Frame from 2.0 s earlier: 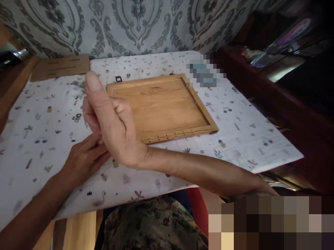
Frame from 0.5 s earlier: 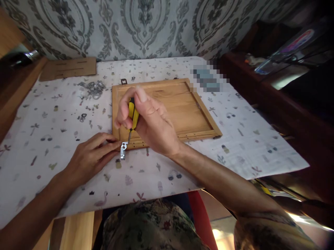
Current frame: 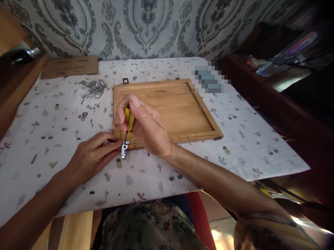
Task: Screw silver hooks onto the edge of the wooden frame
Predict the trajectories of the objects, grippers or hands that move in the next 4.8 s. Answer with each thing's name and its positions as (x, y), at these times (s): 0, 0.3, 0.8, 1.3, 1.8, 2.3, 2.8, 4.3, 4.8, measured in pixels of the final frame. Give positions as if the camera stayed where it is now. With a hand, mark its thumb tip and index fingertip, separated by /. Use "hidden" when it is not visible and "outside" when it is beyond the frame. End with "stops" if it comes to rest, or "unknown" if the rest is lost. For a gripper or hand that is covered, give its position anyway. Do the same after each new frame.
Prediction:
yellow-handled screwdriver: (129, 121) (123, 130) (117, 125) (118, 130) (118, 126) (117, 124) (121, 121) (118, 125) (123, 122)
left hand: (118, 150)/(123, 145) (118, 149)/(123, 145) (118, 150)/(124, 145) (119, 150)/(123, 146) (120, 150)/(124, 143) (119, 150)/(125, 144) (119, 148)/(124, 145) (125, 157)/(121, 145) (126, 158)/(121, 146)
right hand: (124, 91)/(123, 123) (108, 110)/(117, 134) (98, 137)/(113, 140) (100, 140)/(121, 138) (108, 136)/(111, 138) (100, 132)/(121, 134) (102, 132)/(120, 127) (98, 135)/(121, 135) (105, 129)/(124, 133)

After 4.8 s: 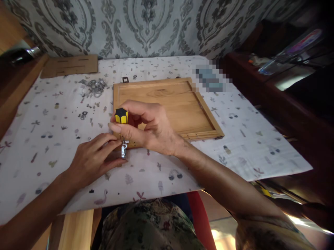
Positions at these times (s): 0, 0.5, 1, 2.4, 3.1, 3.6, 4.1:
yellow-handled screwdriver: (122, 120) (124, 117) (121, 120) (116, 130) (133, 146) (130, 140) (131, 139)
left hand: (125, 157)/(121, 145) (124, 158)/(124, 141) (124, 157)/(123, 143) (120, 95)/(139, 95) unknown
right hand: (103, 127)/(123, 132) (100, 121)/(127, 129) (100, 130)/(122, 131) (102, 143)/(107, 137) (125, 147)/(127, 147) stops

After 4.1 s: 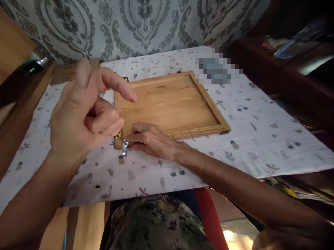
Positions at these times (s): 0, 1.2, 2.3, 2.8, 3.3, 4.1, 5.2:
yellow-handled screwdriver: (117, 135) hidden hidden (111, 139) (118, 136) (116, 136) (116, 133)

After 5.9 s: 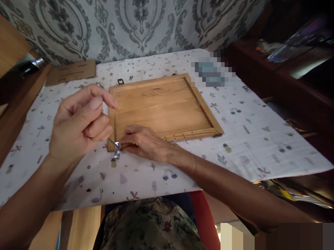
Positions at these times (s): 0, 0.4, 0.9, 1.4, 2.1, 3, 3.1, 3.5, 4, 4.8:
yellow-handled screwdriver: (108, 138) (103, 138) (96, 133) (95, 133) (95, 131) (100, 132) (100, 132) (99, 136) (95, 130) (84, 131)
left hand: (109, 95)/(116, 109) (98, 85)/(107, 104) (100, 94)/(109, 116) (83, 76)/(101, 110) (75, 63)/(101, 109) (87, 69)/(104, 121) (102, 86)/(105, 126) (87, 72)/(102, 111) (91, 78)/(102, 127) (29, 76)/(85, 117)

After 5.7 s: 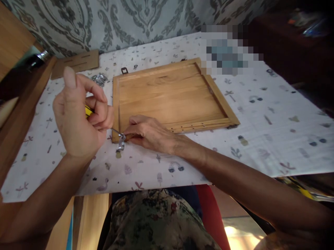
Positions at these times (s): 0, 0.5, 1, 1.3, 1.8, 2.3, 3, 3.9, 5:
yellow-handled screwdriver: (94, 117) (93, 117) (99, 118) (99, 120) (87, 119) (88, 123) (88, 125) (86, 126) (94, 116)
left hand: (65, 39)/(98, 103) (51, 49)/(96, 102) (85, 64)/(105, 102) (105, 76)/(112, 103) (89, 90)/(93, 102) (87, 94)/(93, 104) (94, 100)/(99, 108) (88, 80)/(93, 103) (90, 64)/(106, 103)

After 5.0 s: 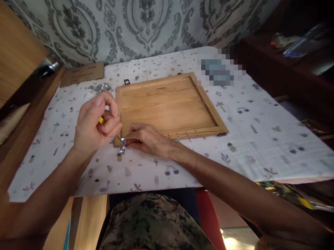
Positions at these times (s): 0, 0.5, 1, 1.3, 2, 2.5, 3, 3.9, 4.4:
yellow-handled screwdriver: (105, 125) (102, 125) (100, 131) (100, 133) (88, 123) (79, 122) (84, 124) (115, 109) (129, 92)
left hand: (106, 90)/(114, 115) (89, 81)/(106, 111) (101, 98)/(108, 125) (100, 104)/(108, 130) (78, 97)/(86, 111) (63, 99)/(73, 110) (69, 100)/(78, 113) (93, 118)/(110, 116) (109, 149)/(125, 142)
right hand: (129, 143)/(127, 147) (129, 143)/(127, 147) (128, 143)/(126, 146) (129, 144)/(126, 145) (129, 142)/(125, 143) (126, 143)/(123, 143) (132, 129)/(125, 130) (129, 127)/(129, 133) (134, 117)/(135, 119)

